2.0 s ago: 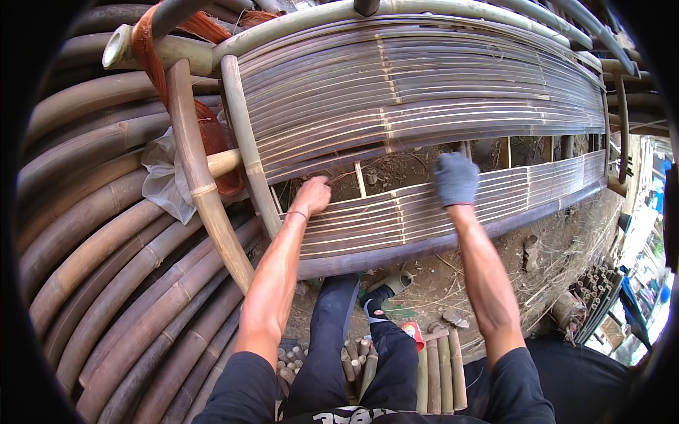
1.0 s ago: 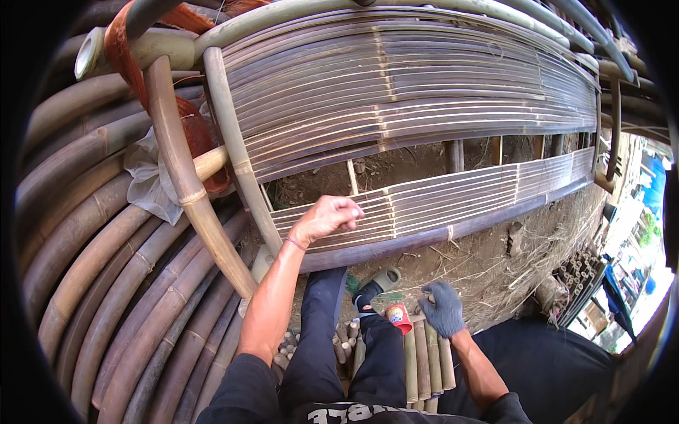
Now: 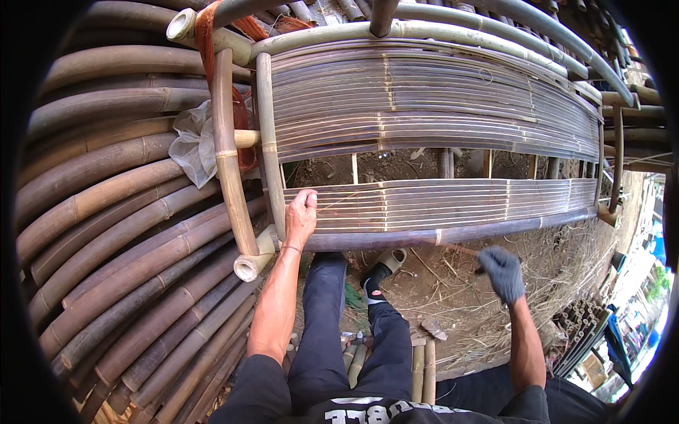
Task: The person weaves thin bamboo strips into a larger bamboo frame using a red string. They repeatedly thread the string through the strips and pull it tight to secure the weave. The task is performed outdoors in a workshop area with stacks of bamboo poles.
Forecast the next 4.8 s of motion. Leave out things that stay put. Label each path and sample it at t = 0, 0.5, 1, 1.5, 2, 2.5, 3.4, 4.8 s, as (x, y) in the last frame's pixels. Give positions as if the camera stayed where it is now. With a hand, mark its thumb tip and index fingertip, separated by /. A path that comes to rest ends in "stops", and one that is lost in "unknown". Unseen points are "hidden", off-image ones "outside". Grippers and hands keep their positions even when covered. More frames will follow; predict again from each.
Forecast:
thin red string: (446, 246) (355, 199) (386, 266) (422, 292) (381, 315) (404, 281) (353, 168) (366, 207)
left hand: (314, 194)/(314, 193) (309, 191)/(316, 187) (331, 241)/(338, 234) (337, 235)/(338, 227) (334, 232)/(340, 226) (380, 283)/(386, 277) (345, 179)/(344, 180) (356, 212)/(340, 198)
right hand: (479, 257)/(476, 258) (472, 230)/(472, 229) (403, 283)/(403, 281) (472, 327)/(471, 324) (442, 395)/(437, 392) (429, 326)/(463, 290) (368, 178)/(371, 175) (404, 243)/(416, 231)

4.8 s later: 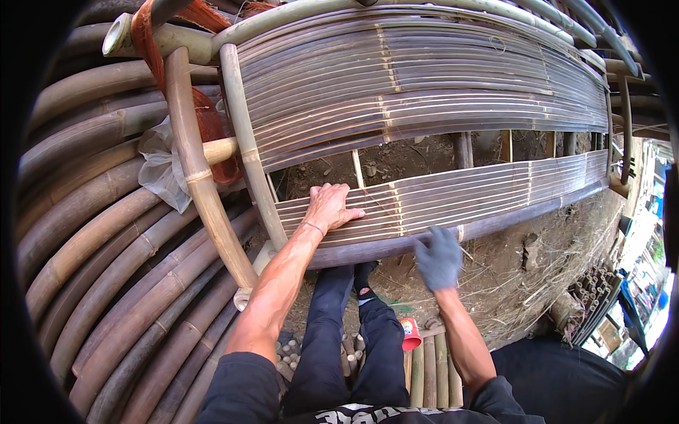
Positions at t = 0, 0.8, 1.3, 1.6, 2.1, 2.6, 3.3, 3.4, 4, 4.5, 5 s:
thin red string: (377, 207) (384, 190) (362, 204) (374, 206) (353, 208) (347, 212) hidden hidden hidden hidden hidden
long thin bamboo strip: (448, 130) (448, 130) (448, 130) (448, 130) (448, 130) (448, 130) (448, 130) (448, 130) (448, 130) (466, 132) (468, 161)
left hand: (365, 214)/(345, 198) (363, 214)/(355, 190) (364, 215)/(352, 194) (362, 217)/(353, 193) (456, 187)/(457, 172) (442, 188)/(438, 194) (353, 223)/(349, 186) (349, 221)/(350, 186) (362, 219)/(348, 187) (349, 180)/(342, 152) (329, 175)/(321, 158)
right hand: (425, 245)/(437, 231) (401, 195)/(394, 189) (365, 223)/(370, 228) (391, 220)/(394, 231) (364, 235)/(363, 221) (359, 235)/(354, 229) (477, 312)/(486, 306) (486, 299)/(495, 294) (541, 312)/(544, 309) (523, 125)/(514, 131) (517, 151)/(513, 163)

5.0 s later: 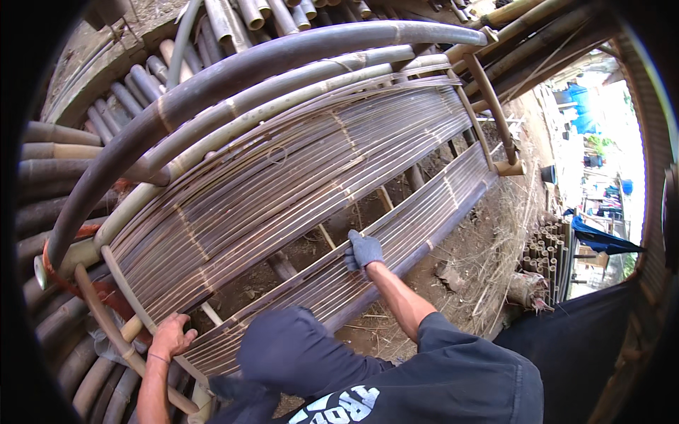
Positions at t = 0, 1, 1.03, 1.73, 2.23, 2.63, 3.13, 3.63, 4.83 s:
thin red string: hidden (267, 325) (267, 325) (263, 329) (257, 287) (233, 294) (252, 291) (238, 284) (256, 323)
left hand: (195, 334)/(187, 321) (205, 331)/(207, 333) (205, 330)/(207, 333) (256, 338)/(254, 331) (206, 323)/(208, 321) (213, 325)/(216, 326) (215, 325)/(221, 326) (211, 319)/(218, 322) (207, 319)/(213, 317)
right hand: (350, 232)/(354, 242) (313, 279)/(313, 266) (312, 283)/(312, 269) (273, 335)/(277, 332) (307, 251)/(312, 246) (306, 265)/(310, 260) (290, 246)/(294, 247) (267, 281)/(276, 278) (341, 332)/(340, 324)

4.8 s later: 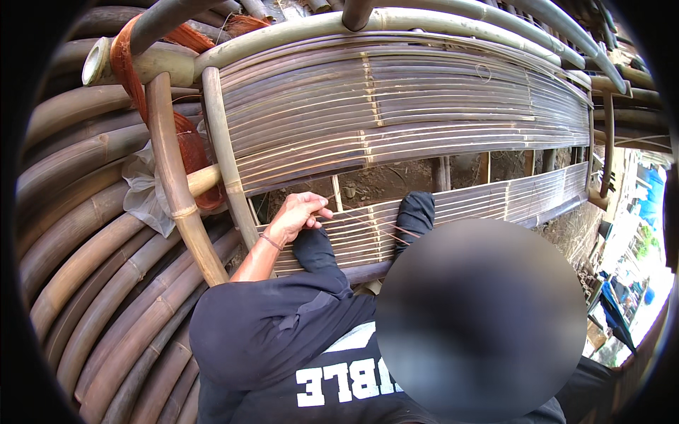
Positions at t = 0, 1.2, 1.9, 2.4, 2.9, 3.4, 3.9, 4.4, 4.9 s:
thin red string: (382, 223) (361, 214) (377, 213) (344, 199) (342, 223) (353, 221) (348, 219) (360, 213) hidden
left hand: (323, 199)/(327, 200) (332, 232)/(332, 207) (341, 230)/(335, 205) (341, 233)/(331, 219) (340, 229)/(332, 219) (346, 221)/(337, 216) (344, 213)/(337, 217) (378, 145)/(362, 135) (466, 203)/(468, 197)
right hand: (475, 262)/(471, 254) (390, 217)/(389, 217) (417, 227)/(423, 218) (343, 185)/(351, 195) (340, 235)/(350, 241) (356, 233)/(368, 239) (354, 237)/(358, 236) (383, 211)/(381, 214) (467, 354)/(467, 348)

